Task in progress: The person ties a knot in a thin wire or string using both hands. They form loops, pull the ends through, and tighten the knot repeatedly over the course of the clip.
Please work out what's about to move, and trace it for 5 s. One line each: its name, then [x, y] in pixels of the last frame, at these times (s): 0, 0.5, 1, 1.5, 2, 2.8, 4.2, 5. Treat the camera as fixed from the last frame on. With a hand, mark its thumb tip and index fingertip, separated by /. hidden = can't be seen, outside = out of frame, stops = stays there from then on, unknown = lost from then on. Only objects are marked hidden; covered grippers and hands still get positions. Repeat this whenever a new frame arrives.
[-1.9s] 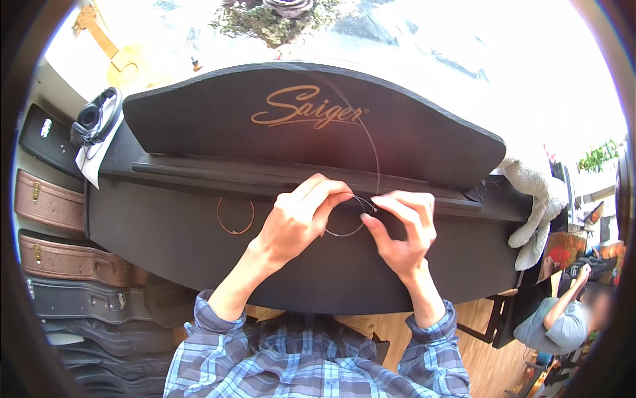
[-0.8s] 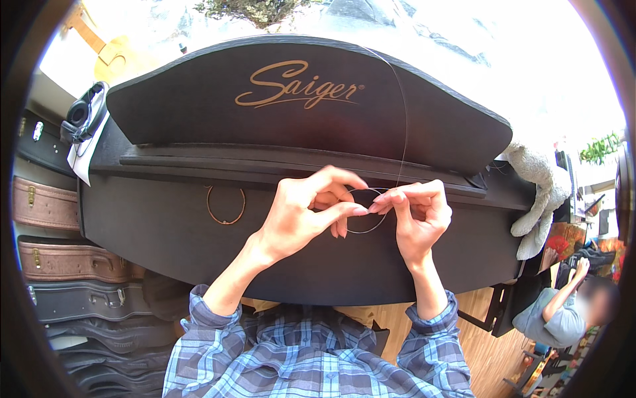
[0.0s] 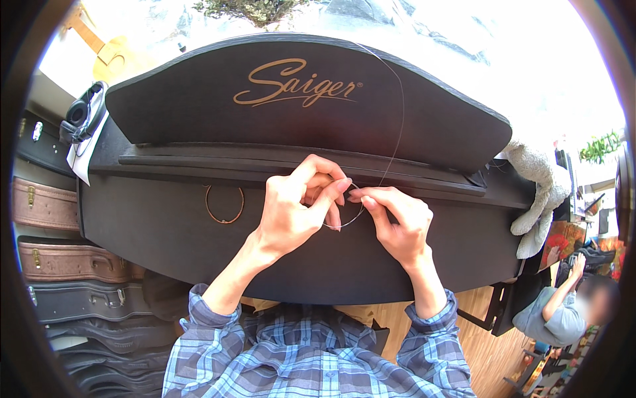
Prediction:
thin silver guitar string: [356, 218] [353, 219] [352, 215] [355, 218] [356, 235] [353, 237] [352, 227] [369, 225]
left hand: [345, 185]/[340, 182] [345, 184]/[340, 181] [341, 176]/[335, 175] [346, 184]/[341, 182] [361, 201]/[351, 198] [353, 194]/[346, 193] [345, 195]/[339, 190] [352, 193]/[349, 190]
right hand: [361, 198]/[361, 192] [364, 201]/[356, 190] [358, 204]/[353, 186] [362, 207]/[362, 191] [353, 226]/[355, 212] [355, 232]/[354, 224] [353, 220]/[359, 214] [375, 198]/[383, 190]

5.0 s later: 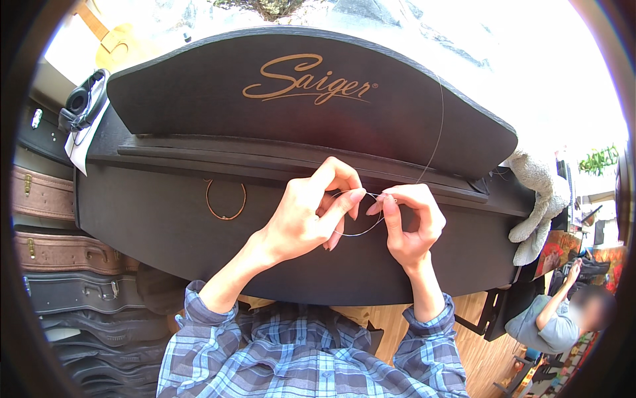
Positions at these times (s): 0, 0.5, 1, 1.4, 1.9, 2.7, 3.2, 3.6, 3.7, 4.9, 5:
thin silver guitar string: [373, 227] [359, 220] [359, 223] [352, 234] [348, 244] [349, 247] [346, 239] [349, 232] [350, 233] [374, 217] [377, 214]
left hand: [358, 194]/[355, 190] [350, 185]/[348, 186] [349, 187]/[349, 189] [359, 196]/[353, 201] [366, 207]/[358, 213] [363, 208]/[356, 214] [361, 199]/[354, 200] [354, 189]/[351, 170] [353, 188]/[350, 170] [357, 185]/[360, 185] [354, 184]/[357, 185]
right hand: [380, 199]/[388, 192] [373, 202]/[375, 196] [372, 200]/[381, 183] [358, 222]/[362, 210] [358, 229]/[357, 227] [358, 235]/[357, 231] [351, 243]/[357, 223] [354, 225]/[364, 212] [354, 223]/[366, 213] [381, 199]/[397, 180] [384, 199]/[402, 178]

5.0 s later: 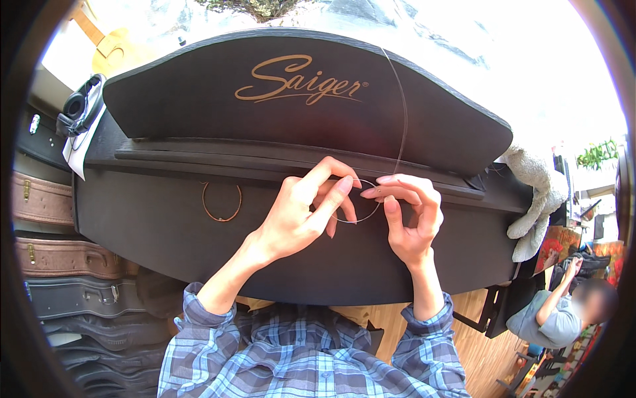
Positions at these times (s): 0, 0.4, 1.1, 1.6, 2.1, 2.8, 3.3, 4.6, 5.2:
thin silver guitar string: [372, 214] [372, 205] [379, 205] [377, 201] [378, 203] [364, 217] [345, 190] [356, 241] [362, 239]
left hand: [348, 183]/[351, 185] [340, 179]/[345, 179] [341, 185]/[347, 185] [341, 183]/[346, 184] [342, 183]/[346, 185] [344, 182]/[351, 184] [353, 192]/[355, 188] [353, 203]/[355, 197] [356, 206]/[358, 198]
right hand: [378, 198]/[396, 177] [360, 213]/[389, 177] [362, 213]/[384, 192] [362, 209]/[382, 183] [365, 209]/[383, 182] [370, 205]/[364, 191] [372, 205]/[360, 195] [373, 209]/[389, 173] [372, 207]/[393, 183]

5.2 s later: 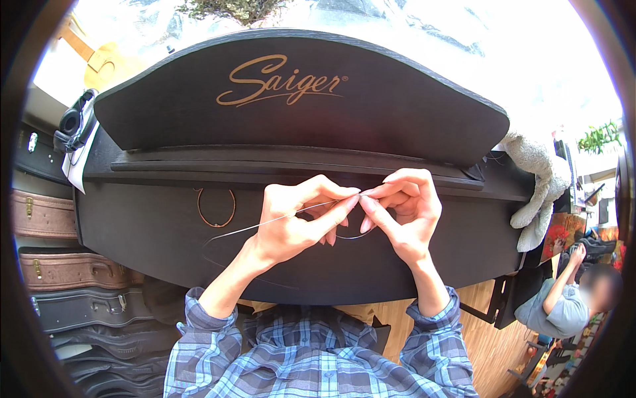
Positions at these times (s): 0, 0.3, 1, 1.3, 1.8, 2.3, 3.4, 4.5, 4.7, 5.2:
thin silver guitar string: [358, 237] [361, 238] [364, 240] [354, 242] [351, 235] [366, 229] [364, 204] [369, 202] [374, 190] [361, 210]
left hand: [350, 204]/[352, 195] [347, 201]/[347, 198] [346, 212]/[348, 207] [348, 214]/[347, 207] [344, 208]/[338, 203] [352, 203]/[337, 163] [325, 170]/[332, 186] [302, 158]/[331, 177] [292, 146]/[323, 171] [334, 175]/[338, 194]
right hand: [366, 204]/[387, 178] [366, 204]/[387, 186] [378, 190]/[374, 182] [362, 204]/[358, 206] [363, 211]/[361, 215] [393, 190]/[389, 194] [407, 164]/[399, 179] [456, 152]/[427, 177] [493, 147]/[462, 175] [406, 160]/[488, 117]

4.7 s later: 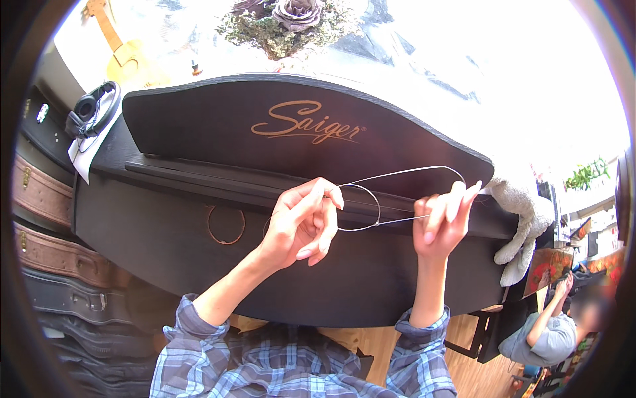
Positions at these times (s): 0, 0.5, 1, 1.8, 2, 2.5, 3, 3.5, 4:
thin silver guitar string: [377, 223] [366, 239] [359, 233] [351, 209] [341, 201] [344, 211] [341, 233] [338, 244] [348, 242]
left hand: [312, 179]/[336, 204] [345, 207]/[345, 224] [354, 220]/[348, 232] [305, 182]/[318, 196] [290, 174]/[303, 188] [292, 178]/[310, 189] [308, 186]/[317, 200] [325, 200]/[333, 215] [345, 222]/[337, 217]
right hand: [478, 190]/[451, 214] [406, 200]/[475, 167] [394, 192]/[395, 194] [488, 193]/[489, 179] [475, 210]/[489, 204] [345, 225]/[353, 202] [348, 237]/[355, 233] [355, 259]/[363, 244] [349, 232]/[370, 220]

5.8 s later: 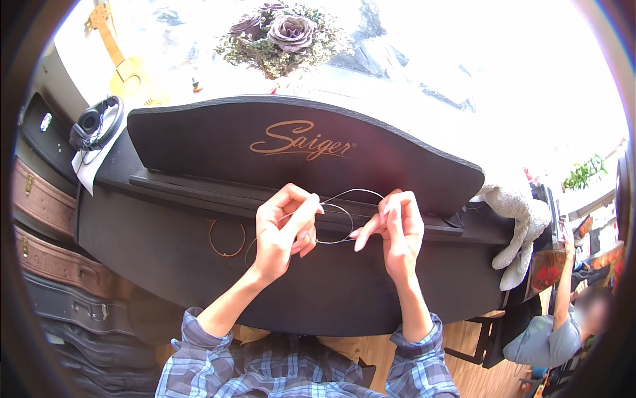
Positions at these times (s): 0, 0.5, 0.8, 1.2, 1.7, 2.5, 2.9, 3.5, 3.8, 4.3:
thin silver guitar string: [348, 235] [356, 252] [368, 230] [369, 229] [369, 229] [366, 230] [367, 226] [356, 222] [353, 231] [356, 231]
left hand: [313, 203]/[315, 213] [337, 223]/[334, 229] [344, 204]/[342, 211] [356, 234]/[351, 231] [344, 213]/[343, 219] [347, 218]/[341, 197] [324, 204]/[321, 185] [299, 187]/[315, 174] [315, 195]/[321, 182] [331, 206]/[339, 194]
right hand: [392, 208]/[384, 212] [396, 211]/[381, 223] [427, 204]/[429, 197] [391, 214]/[388, 221] [418, 204]/[429, 188] [453, 193]/[453, 174] [416, 207]/[413, 213] [360, 227]/[390, 187] [362, 229]/[379, 199] [370, 216]/[368, 198]

